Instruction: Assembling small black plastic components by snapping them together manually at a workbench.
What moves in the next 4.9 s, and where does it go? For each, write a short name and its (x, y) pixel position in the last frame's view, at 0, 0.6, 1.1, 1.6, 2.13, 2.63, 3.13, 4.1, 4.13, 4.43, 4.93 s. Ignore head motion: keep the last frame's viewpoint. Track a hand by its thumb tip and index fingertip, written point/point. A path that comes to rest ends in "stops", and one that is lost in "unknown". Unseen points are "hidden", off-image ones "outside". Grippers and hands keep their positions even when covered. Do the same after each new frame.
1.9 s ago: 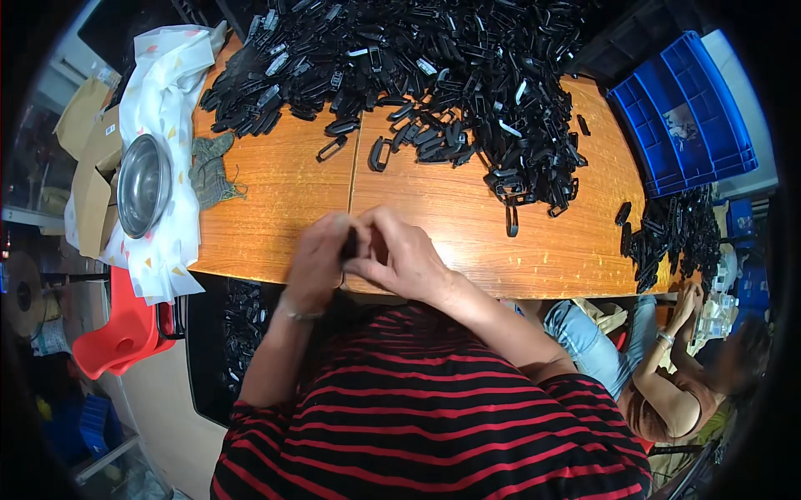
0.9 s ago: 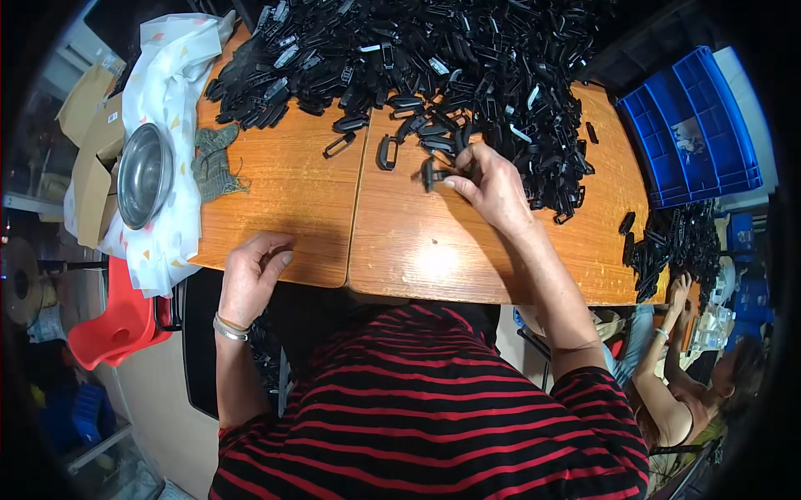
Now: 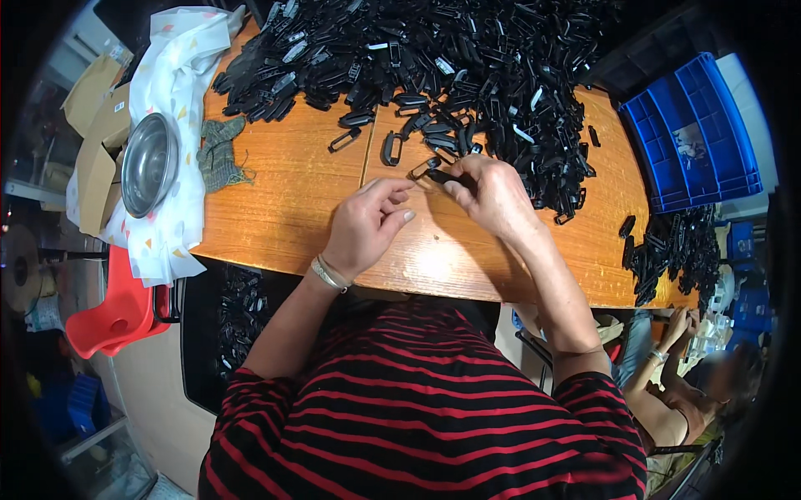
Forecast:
black plastic loop frame: (444, 177) (450, 184) (454, 192) (445, 203) (430, 194) (414, 186) (399, 165) (392, 182) (391, 183) (367, 206) hidden
black plastic loop frame: (344, 139) (347, 138) (376, 172) stops
black plastic insert: hidden hidden hidden hidden hidden hidden (384, 169) (377, 174) (376, 175) (360, 200) hidden
black plastic insert: hidden hidden hidden hidden (371, 115) (368, 137) stops
left hand: (404, 209)/(405, 185) (345, 148)/(341, 133) (359, 126)/(358, 111) (381, 127)/(382, 109) (365, 137)/(375, 121) (359, 155)/(354, 131) (381, 178)/(384, 165) (374, 184)/(377, 162) (374, 185)/(377, 164) (348, 190)/(370, 197) (249, 279)/(249, 268)
right hand: (451, 186)/(457, 174) (446, 192)/(464, 204) (450, 211)/(474, 199) (447, 211)/(456, 196) (408, 195)/(413, 181) (411, 201)/(415, 178) (394, 167)/(397, 148) (389, 190)/(390, 171) (389, 191)/(389, 172) (361, 219)/(383, 179) (381, 219)/(379, 205)

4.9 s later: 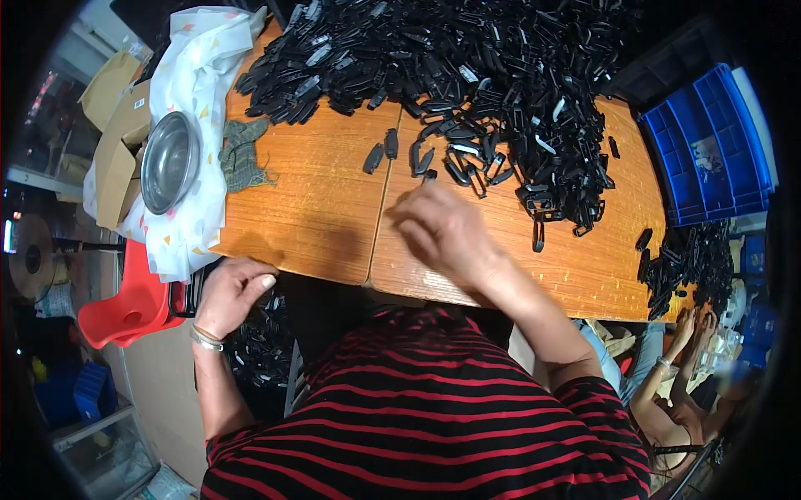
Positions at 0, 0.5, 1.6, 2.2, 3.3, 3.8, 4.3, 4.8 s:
black plastic loop frame: (429, 177) hidden (396, 190) (403, 192) (406, 196) (393, 219) hidden hidden
black plastic insert: (373, 157) (377, 156) (374, 193) (377, 181) (389, 187) (388, 214) hidden hidden
black plastic loop frame: (425, 161) (425, 161) (425, 161) (425, 161) (425, 161) (425, 161) (425, 161) (420, 178)
left hand: (269, 280)/(269, 268) (379, 164)/(380, 140) (385, 203)/(390, 186) (375, 184)/(378, 161) (388, 200)/(389, 173) (381, 199)/(400, 207) (275, 257)/(272, 246) (401, 145)/(396, 127)
right hand: (403, 226)/(402, 212) (426, 202)/(422, 189) (399, 202)/(398, 181) (400, 207)/(405, 191) (400, 206)/(406, 189) (379, 230)/(391, 192) (413, 187)/(414, 175) (419, 177)/(428, 171)

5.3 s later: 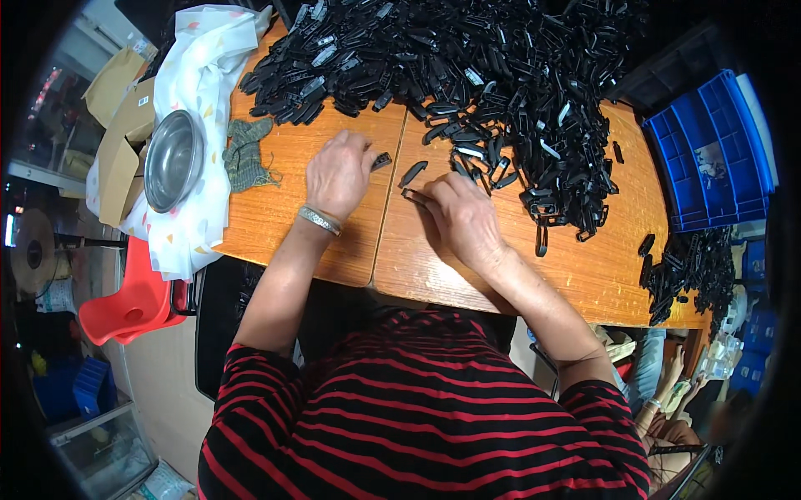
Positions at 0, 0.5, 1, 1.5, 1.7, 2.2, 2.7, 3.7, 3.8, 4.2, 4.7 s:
black plastic loop frame: (413, 174) (413, 174) (413, 174) (413, 174) (413, 174) (410, 180) (407, 191) (450, 225) (450, 226) (442, 225) (448, 190)
black plastic insert: (380, 161) (388, 163) (407, 171) (404, 207) (377, 227) hidden hidden hidden hidden hidden hidden
black plastic loop frame: (417, 197) (424, 186) (421, 180) (408, 212) (380, 232) hidden hidden hidden hidden hidden hidden
handful of black plastic inserts: hidden hidden hidden hidden hidden hidden (354, 88) (349, 152) stops
left hand: (371, 152)/(365, 144) (390, 170)/(392, 156) (403, 184)/(406, 163) (396, 192)/(409, 195) (359, 206)/(383, 225) (314, 187)/(309, 163) (376, 108)/(374, 76) (438, 186)/(442, 173) (436, 182)/(438, 174) (427, 186)/(431, 172) (430, 189)/(433, 170)
right hand: (426, 206)/(429, 195) (424, 196)/(430, 183) (418, 188)/(427, 176) (388, 226)/(404, 190) (363, 243)/(377, 211) (420, 182)/(414, 170) (416, 193)/(414, 184) (441, 237)/(460, 224) (442, 239)/(461, 226) (442, 237)/(455, 227) (448, 201)/(454, 180)

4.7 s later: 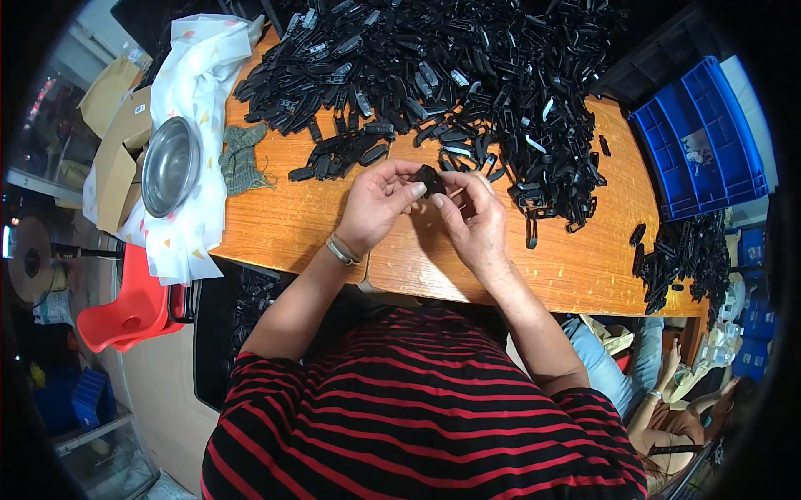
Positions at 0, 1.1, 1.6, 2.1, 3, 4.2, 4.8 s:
black plastic loop frame: (437, 185) (420, 216) hidden hidden hidden hidden hidden
black plastic insert: (424, 176) (415, 211) hidden hidden hidden hidden hidden
black plastic insert: (302, 174) (302, 174) (302, 174) (303, 175) (353, 190) (370, 202) hidden
black plastic loop frame: hidden hidden hidden hidden (369, 187) (386, 211) hidden
left hand: (420, 186)/(422, 169) (412, 199)/(423, 204) (283, 277)/(282, 276) (299, 183)/(296, 168) (350, 198)/(351, 182) (372, 210)/(377, 187) (306, 263)/(303, 273)
right hand: (438, 197)/(443, 176) (406, 226)/(422, 194) (402, 218)/(409, 197) (444, 169)/(450, 166) (375, 196)/(379, 177) (379, 221)/(385, 199) (369, 258)/(371, 232)

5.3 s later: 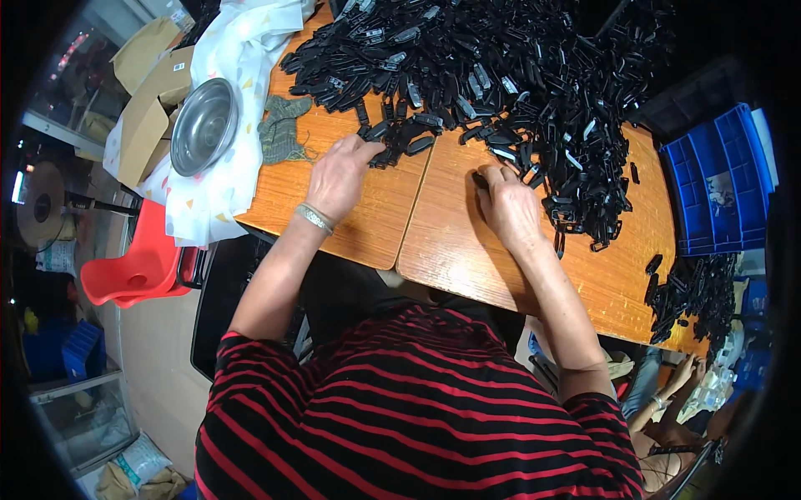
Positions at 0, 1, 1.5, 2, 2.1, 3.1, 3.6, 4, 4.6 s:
black plastic loop frame: (481, 180) (453, 206) (435, 182) (432, 190) (429, 195) hidden hidden hidden hidden
black plastic insert: (377, 159) (379, 159) (419, 176) (418, 182) (415, 187) hidden hidden hidden hidden
black plastic insert: hidden (391, 190) (391, 190) (391, 190) (391, 190) (391, 190) (397, 190) (410, 184) (410, 186)
black plastic loop frame: hidden hidden hidden hidden hidden (519, 174) (454, 191) (423, 194) (423, 195)
left hand: (364, 162)/(375, 144) (381, 169)/(376, 159) (414, 187)/(417, 167) (415, 192)/(419, 173) (416, 196)/(420, 176) (306, 219)/(303, 209) (393, 198)/(392, 184) (405, 193)/(410, 177) (404, 198)/(408, 178)
right hand: (485, 187)/(489, 177) (454, 212)/(462, 200) (433, 191)/(439, 177) (432, 201)/(436, 183) (426, 206)/(432, 188) (511, 187)/(522, 172) (451, 193)/(453, 182) (423, 207)/(428, 185) (427, 208)/(427, 184)

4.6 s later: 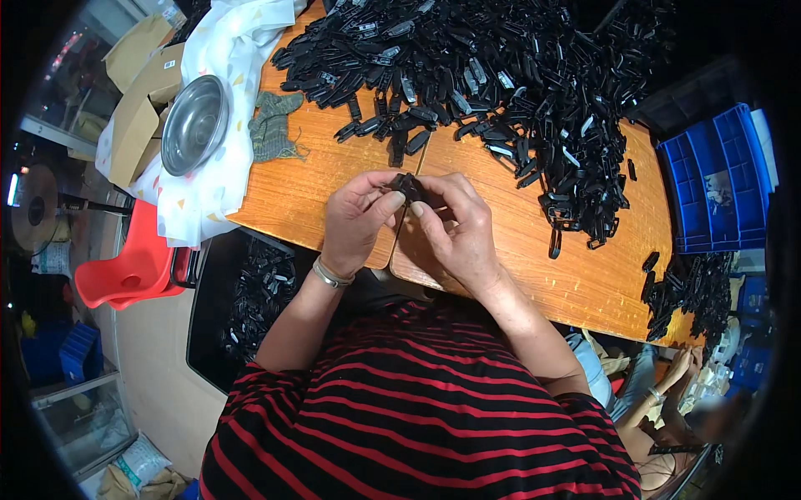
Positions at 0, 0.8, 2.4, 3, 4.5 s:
black plastic insert: (402, 184) (395, 204) hidden hidden hidden
black plastic loop frame: (416, 192) (402, 214) hidden hidden hidden
black plastic loop frame: hidden hidden (442, 199) (441, 200) (432, 185)
left hand: (396, 196)/(399, 175) (390, 199)/(404, 194) (391, 177)/(402, 162) (379, 161)/(399, 155) (412, 186)/(417, 166)
right hand: (419, 206)/(419, 182) (400, 224)/(415, 191) (452, 199)/(453, 184) (450, 211)/(450, 194) (430, 196)/(436, 183)

